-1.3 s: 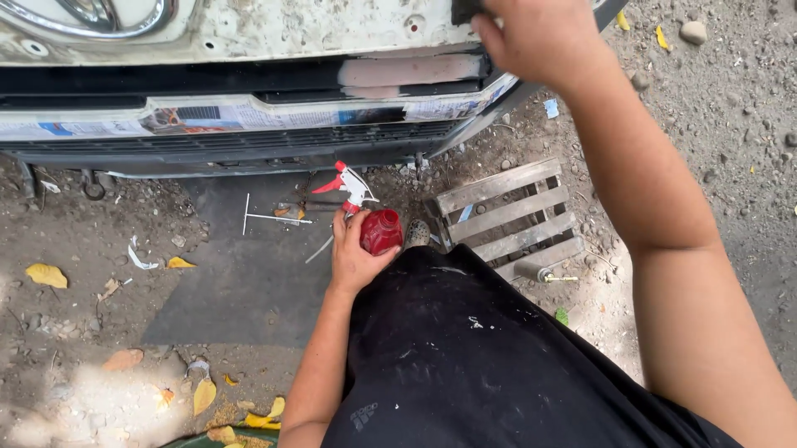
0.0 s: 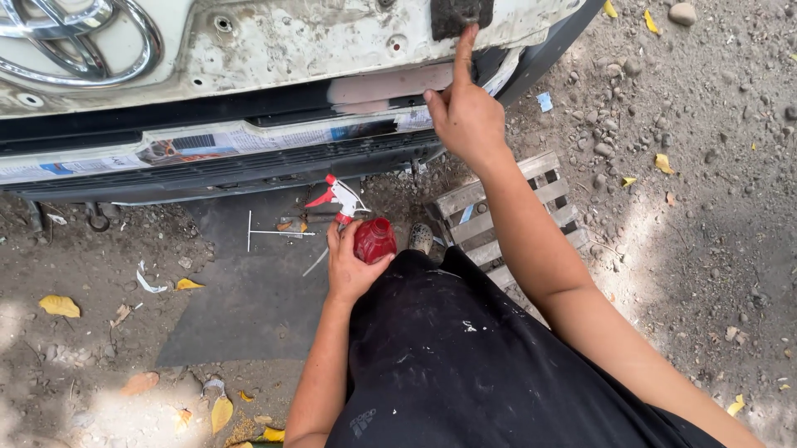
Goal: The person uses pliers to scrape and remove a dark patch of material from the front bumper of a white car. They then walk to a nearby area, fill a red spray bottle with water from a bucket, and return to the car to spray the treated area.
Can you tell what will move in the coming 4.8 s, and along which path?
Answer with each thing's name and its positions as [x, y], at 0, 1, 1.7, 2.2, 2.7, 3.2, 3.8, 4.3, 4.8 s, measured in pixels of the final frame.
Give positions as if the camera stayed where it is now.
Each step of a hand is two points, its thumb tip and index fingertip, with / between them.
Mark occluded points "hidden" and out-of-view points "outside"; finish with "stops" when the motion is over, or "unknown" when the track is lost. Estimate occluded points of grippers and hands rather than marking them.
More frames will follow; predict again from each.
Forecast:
red spray bottle with white and red trigger head: [367, 231] [345, 257] [366, 273] [370, 273] [371, 271] [374, 275] [375, 271] [370, 275] [366, 277]
left hand: [392, 256]/[359, 220] [372, 277]/[334, 247] [395, 287]/[353, 266] [400, 289]/[357, 269] [405, 286]/[362, 262] [404, 287]/[360, 269] [405, 288]/[364, 267] [398, 288]/[356, 267] [397, 289]/[355, 269]
right hand: [430, 95]/[480, 29] [476, 42]/[486, 16] [466, 36]/[461, 6] [475, 38]/outside [476, 41]/outside [468, 45]/outside [457, 39]/outside [472, 38]/outside [457, 37]/outside

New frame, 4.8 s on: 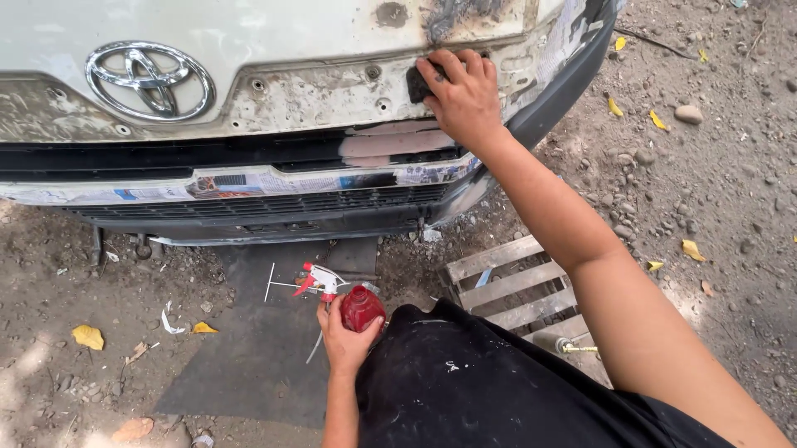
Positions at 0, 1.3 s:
red spray bottle with white and red trigger head: [354, 302] [361, 354]
left hand: [381, 318]/[344, 294] [394, 367]/[349, 351]
right hand: [430, 97]/[419, 58] [399, 296]/[386, 281]

